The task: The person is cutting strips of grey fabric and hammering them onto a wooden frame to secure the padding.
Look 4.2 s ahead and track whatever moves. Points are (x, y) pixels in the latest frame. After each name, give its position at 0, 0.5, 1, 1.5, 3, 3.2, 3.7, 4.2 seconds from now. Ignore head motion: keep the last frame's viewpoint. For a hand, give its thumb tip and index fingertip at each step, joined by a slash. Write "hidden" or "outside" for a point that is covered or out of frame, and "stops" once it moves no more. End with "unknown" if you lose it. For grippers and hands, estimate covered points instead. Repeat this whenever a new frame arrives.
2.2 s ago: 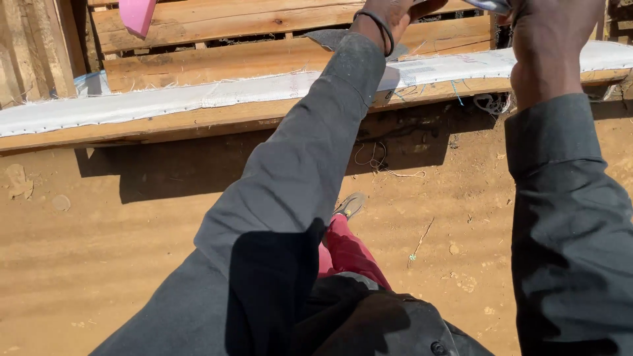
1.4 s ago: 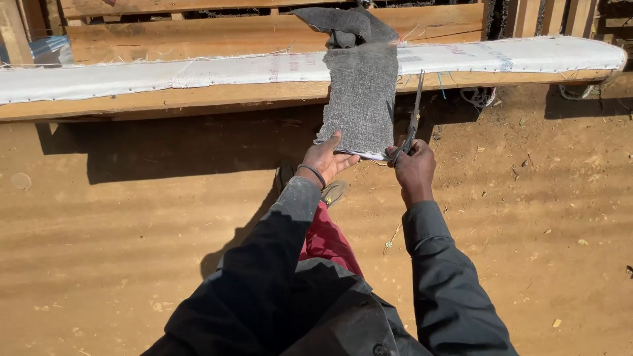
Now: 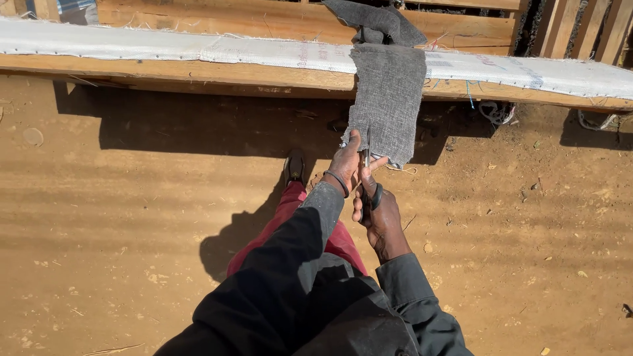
black-handled scissors: (367, 170) (355, 181) (352, 169) (346, 161) (341, 135) (343, 134) (345, 135) (348, 124)
long grey fabric piece: (388, 101) (380, 103) (376, 103) (369, 102) (359, 89) (354, 74) (354, 81) (355, 87)
left hand: (352, 128)/(359, 145) (343, 142)/(338, 149) (331, 148)/(332, 159) (322, 160)/(325, 171) (313, 182)/(299, 167) (328, 118)/(308, 111) (338, 102)/(313, 120) (334, 130)/(335, 135)
right hand: (363, 171)/(355, 192) (353, 178)/(344, 202) (349, 166)/(345, 191) (344, 153)/(338, 180) (331, 143)/(331, 165) (335, 143)/(335, 165) (340, 145)/(341, 173) (347, 132)/(342, 161)

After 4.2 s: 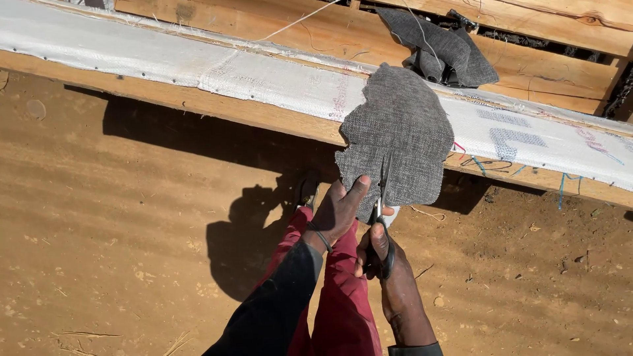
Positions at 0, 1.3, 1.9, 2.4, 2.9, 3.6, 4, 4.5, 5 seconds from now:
black-handled scissors: (380, 210) (376, 198) (376, 189) (390, 178) (390, 181) (386, 173) (389, 168) (401, 163) (420, 155)
long grey fabric piece: (398, 138) (396, 142) (394, 141) (398, 136) (398, 97) (390, 120) (393, 129) (400, 132) (411, 133)
left hand: (359, 188)/(358, 193) (346, 224)/(354, 204) (342, 221)/(325, 216) (339, 231)/(333, 218) (380, 143)/(356, 112) (366, 121)/(362, 100) (360, 142)/(362, 116) (381, 139)/(379, 110) (386, 157)/(385, 132)
right hand: (377, 225)/(361, 257) (367, 217)/(368, 249) (372, 207)/(367, 243) (387, 194)/(374, 223) (375, 206)/(382, 233) (389, 199)/(373, 236) (409, 185)/(374, 219) (411, 187)/(384, 218) (451, 189)/(397, 209)

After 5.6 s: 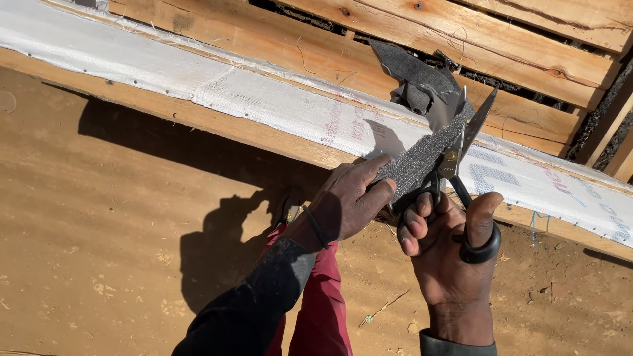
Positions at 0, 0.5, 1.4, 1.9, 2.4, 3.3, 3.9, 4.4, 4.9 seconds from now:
black-handled scissors: (450, 163) (545, 107) (600, 71) (453, 149) (459, 189) (385, 298) (387, 278) (369, 285) (375, 279)
long grey fabric piece: (420, 163) (436, 147) (465, 134) (441, 131) (435, 150) (429, 180) (421, 191) (419, 195) (418, 200)
ragged grey fabric offcut: hidden hidden (318, 76) (349, 75) stops
left hand: (392, 182)/(391, 157) (414, 146)/(411, 117) outside (418, 187)/(425, 160) (403, 181)/(388, 167) (406, 213)/(379, 206) (394, 231)/(359, 207) (381, 241)/(379, 244) (365, 250)/(360, 273)
right hand: (499, 198)/(433, 212) (581, 148)/(487, 149) (513, 94)/(526, 107) (433, 179)/(455, 178) (420, 195)/(431, 206) (372, 318)/(355, 337) (379, 290)/(357, 322) (353, 295)/(342, 317) (377, 290)/(342, 301)

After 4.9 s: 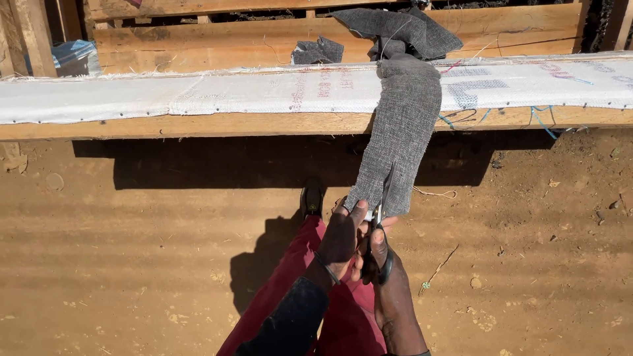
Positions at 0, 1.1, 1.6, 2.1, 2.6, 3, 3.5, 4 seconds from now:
black-handled scissors: (379, 222) (380, 208) (381, 193) (390, 178) (394, 171) (378, 203) (380, 224) (367, 229)
long grey fabric piece: (401, 136) (388, 138) (380, 140) (383, 145) (385, 143) (379, 120) (375, 123) (366, 130)
left hand: (363, 200)/(368, 224) (343, 243)/(346, 230) (333, 240)/(338, 224) (328, 250)/(350, 246) (323, 250)/(342, 238) (335, 202)/(314, 182) (372, 151)/(343, 166) (355, 155)/(355, 146)
right hand: (382, 231)/(355, 253) (380, 218)/(362, 251) (378, 203)/(367, 236) (382, 192)/(372, 224) (385, 185)/(378, 218) (363, 220)/(368, 243) (367, 246)/(373, 275) (363, 249)/(363, 273)

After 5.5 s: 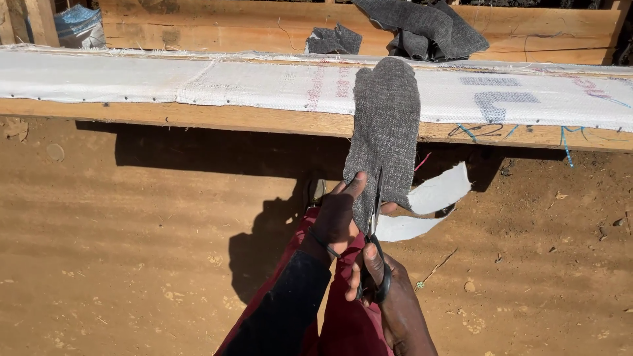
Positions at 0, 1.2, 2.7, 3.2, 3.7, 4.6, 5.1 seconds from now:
black-handled scissors: (373, 230) (374, 199) (379, 178) (377, 189) (382, 193) (390, 192) (390, 204)
long grey fabric piece: (383, 138) (377, 131) (378, 132) (379, 118) (379, 123) (385, 143) (379, 148)
left hand: (359, 174)/(356, 178) (348, 191)/(343, 211) (343, 194)/(332, 168) (381, 136)/(359, 102) (373, 126)/(375, 132) (381, 150)/(388, 149) (382, 167)/(379, 174)
right hand: (369, 244)/(355, 273) (366, 214)/(362, 244) (369, 195)/(366, 221) (360, 211)/(360, 237) (364, 219)/(362, 241) (394, 215)/(370, 248) (380, 225)/(380, 255)

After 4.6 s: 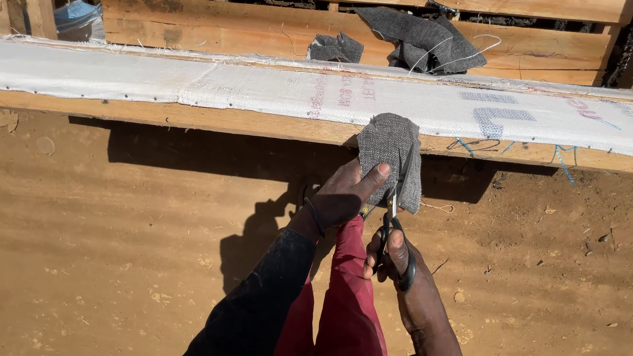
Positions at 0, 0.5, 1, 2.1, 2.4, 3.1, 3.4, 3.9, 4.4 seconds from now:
black-handled scissors: (393, 208) (393, 219) (402, 210) (518, 186) (555, 170) (532, 147) (588, 65) (477, 58) (473, 56)
long grey fabric piece: (390, 158) (383, 163) (392, 176) (385, 174) outside (420, 60) (418, 71) (411, 71) (408, 71)
narrow grey fabric strip: hidden hidden hidden (383, 207) (557, 42) outside stops
left hand: (386, 166)/(391, 164) (386, 182)/(382, 188) (382, 202)/(352, 200) (381, 168)/(364, 172) outside (402, 90)/(393, 80) (400, 100)/(391, 86) (397, 93)/(389, 85) (397, 90)/(388, 86)
right hand: (397, 231)/(370, 262) (381, 240)/(381, 270) (404, 236)/(383, 266) (460, 216)/(460, 223) (488, 174)/(483, 186) (486, 156)/(479, 160) (543, 85)/(520, 104) (487, 69)/(484, 74) (465, 69)/(462, 75)

